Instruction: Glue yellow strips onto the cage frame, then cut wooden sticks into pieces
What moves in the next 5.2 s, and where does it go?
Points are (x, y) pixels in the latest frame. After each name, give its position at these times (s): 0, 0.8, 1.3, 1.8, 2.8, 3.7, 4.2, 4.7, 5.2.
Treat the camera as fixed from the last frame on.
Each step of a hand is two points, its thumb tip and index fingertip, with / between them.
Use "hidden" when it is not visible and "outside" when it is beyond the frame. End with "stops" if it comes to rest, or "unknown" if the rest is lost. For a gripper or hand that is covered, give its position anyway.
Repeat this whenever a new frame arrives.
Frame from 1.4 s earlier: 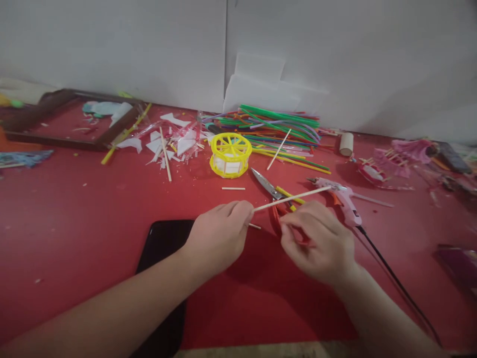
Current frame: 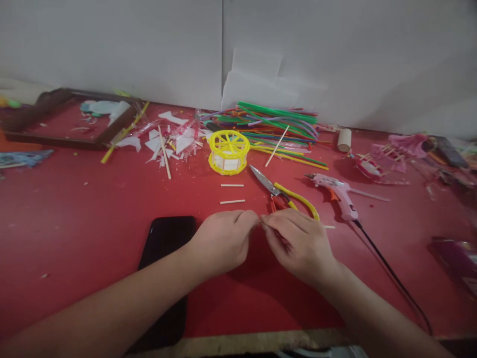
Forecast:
long wooden stick: (297, 223) (297, 220) (317, 207) (349, 183) (277, 200) (312, 182) (309, 182) (289, 200) (292, 203)
short wooden stick piece: (233, 185) (233, 185) (233, 185) (238, 185) (238, 175) stops
short wooden stick piece: (233, 202) (233, 202) (233, 202) (240, 191) (247, 183) (247, 183) (255, 185) (236, 183) (236, 183)
short wooden stick piece: hidden hidden hidden hidden (259, 214) (279, 198) (278, 197) (261, 218) (261, 228)
left hand: (241, 228)/(248, 233) (254, 226)/(258, 234) (260, 250)/(266, 255) (253, 221)/(253, 226) (248, 218)/(256, 216) (263, 234)/(266, 209) (259, 219)/(257, 189) (259, 210)/(265, 198) (264, 232)/(260, 221)
right hand: (269, 227)/(262, 226) (271, 228)/(264, 227) (333, 189)/(327, 176) (314, 184)/(302, 183) (261, 216)/(261, 215) (287, 193)/(287, 192) (286, 191)/(287, 191) (267, 214)/(265, 214) (266, 226)/(261, 226)

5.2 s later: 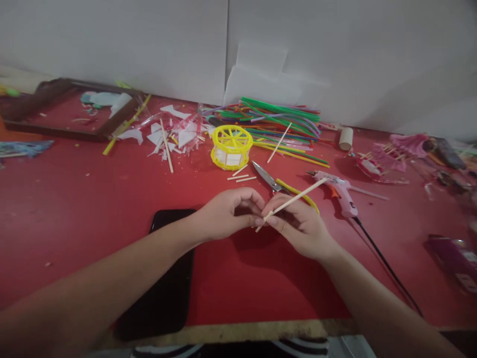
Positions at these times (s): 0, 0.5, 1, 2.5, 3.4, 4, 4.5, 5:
scissors with red and yellow handles: (276, 187) (276, 187) (276, 187) (276, 187) (277, 188) (297, 200) (321, 221) (315, 218)
long wooden stick: (294, 198) (276, 184) (274, 192) (272, 194) (272, 199) (268, 189) (270, 190) (273, 191)
short wooden stick piece: (263, 222) (265, 206) hidden hidden hidden hidden hidden hidden
left hand: (266, 225)/(262, 215) (257, 211)/(258, 210) (246, 212)/(252, 208) (257, 214)/(261, 196) (261, 217)/(259, 217) (260, 211)/(260, 218) (253, 211)/(262, 218) (256, 211)/(261, 218)
right hand: (268, 219)/(263, 220) (269, 209)/(272, 198) (268, 210)/(263, 206) (267, 212)/(262, 210) (297, 211)/(297, 205) (321, 219)/(319, 210) (323, 236)/(332, 221) (318, 236)/(331, 218)

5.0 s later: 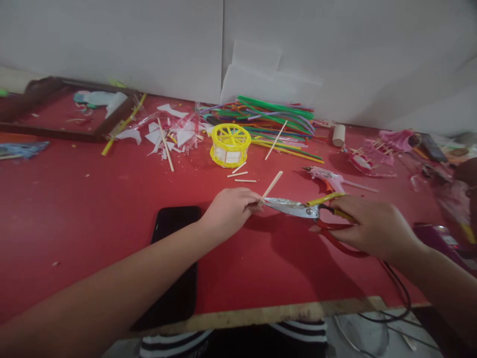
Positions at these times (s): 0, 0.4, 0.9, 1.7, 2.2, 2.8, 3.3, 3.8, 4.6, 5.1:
scissors with red and yellow handles: (311, 211) (308, 211) (308, 210) (306, 209) (306, 209) (307, 214) (321, 184) (306, 188) (282, 194) (279, 200)
long wooden stick: (271, 186) (272, 186) (272, 186) (271, 188) (270, 188) (268, 191) (290, 148) (272, 136) (280, 170) (284, 178)
short wooden stick piece: hidden hidden hidden hidden hidden (262, 214) (262, 201) (255, 201) (255, 201) hidden
left hand: (256, 206)/(261, 212) (257, 206)/(262, 213) (255, 206)/(259, 213) (254, 207)/(260, 213) (255, 207)/(260, 214) (268, 219)/(261, 201) (264, 208)/(260, 196) (248, 183)/(238, 171) (250, 189)/(250, 190) (250, 195)/(253, 193)

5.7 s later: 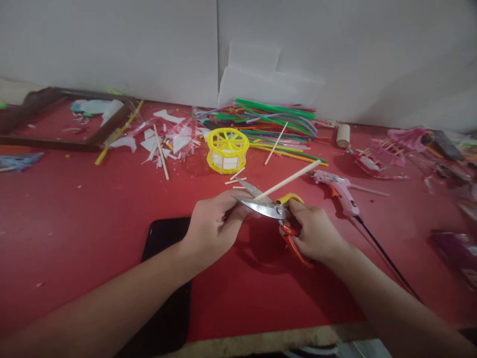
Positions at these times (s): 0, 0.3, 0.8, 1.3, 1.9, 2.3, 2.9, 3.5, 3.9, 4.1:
long wooden stick: (283, 183) (283, 182) (289, 187) (288, 187) (291, 192) (292, 193) (291, 193) (292, 194) (289, 190) (284, 184)
left hand: (245, 204)/(256, 207) (245, 204)/(257, 214) (244, 204)/(259, 218) (244, 207)/(256, 224) (245, 211)/(256, 227) (245, 213)/(254, 226) (249, 211)/(261, 217) (261, 215)/(264, 224) (254, 209)/(253, 232) (249, 201)/(245, 224)
right hand: (284, 225)/(291, 223) (278, 224)/(287, 220) (279, 228)/(288, 221) (285, 231)/(291, 224) (282, 226)/(290, 221) (285, 230)/(295, 222) (281, 230)/(291, 223) (288, 228)/(300, 224) (287, 226)/(299, 223) (274, 226)/(285, 215)

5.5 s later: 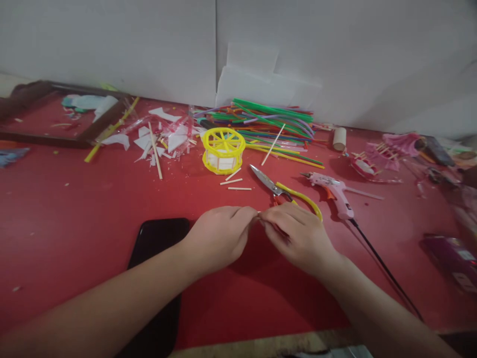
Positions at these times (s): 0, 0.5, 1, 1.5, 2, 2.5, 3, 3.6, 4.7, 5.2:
long wooden stick: (287, 219) (286, 219) (285, 218) (287, 219) (292, 221) (308, 189) (267, 204) (263, 213) (259, 211) (255, 213)
short wooden stick piece: hidden hidden hidden hidden (257, 211) (246, 200) (256, 211) (257, 216) (259, 214) (254, 216)
left hand: (241, 223)/(251, 223) (244, 224)/(249, 226) (248, 222)/(250, 226) (251, 224)/(256, 231) (254, 215)/(258, 223) (244, 203)/(249, 209) (250, 214)/(254, 213) (255, 218)/(259, 216) (254, 215)/(257, 216) (253, 220)/(255, 220)
right hand: (268, 222)/(261, 223) (268, 224)/(260, 224) (268, 222)/(262, 221) (270, 228)/(264, 227) (296, 203)/(281, 194) (287, 198)/(280, 193) (260, 216)/(259, 216) (256, 222)/(255, 228) (251, 221)/(257, 227) (250, 220)/(257, 230)

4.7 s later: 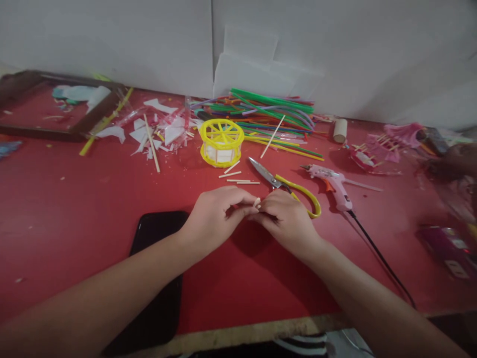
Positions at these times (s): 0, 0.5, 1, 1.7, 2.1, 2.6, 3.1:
scissors with red and yellow handles: (275, 182) (275, 182) (275, 182) (275, 182) (276, 185) (276, 184) (309, 207)
left hand: (253, 208)/(256, 208) (252, 213)/(253, 212) (251, 213)/(252, 213) (254, 216)/(251, 215) (254, 216)/(249, 216) (254, 215)/(258, 217) (254, 213)/(259, 216)
right hand: (249, 214)/(255, 220) (248, 213)/(255, 223) (250, 212)/(256, 222) (250, 213)/(257, 224) (290, 199)/(288, 195) (293, 207)/(301, 206) (316, 224)/(340, 223)

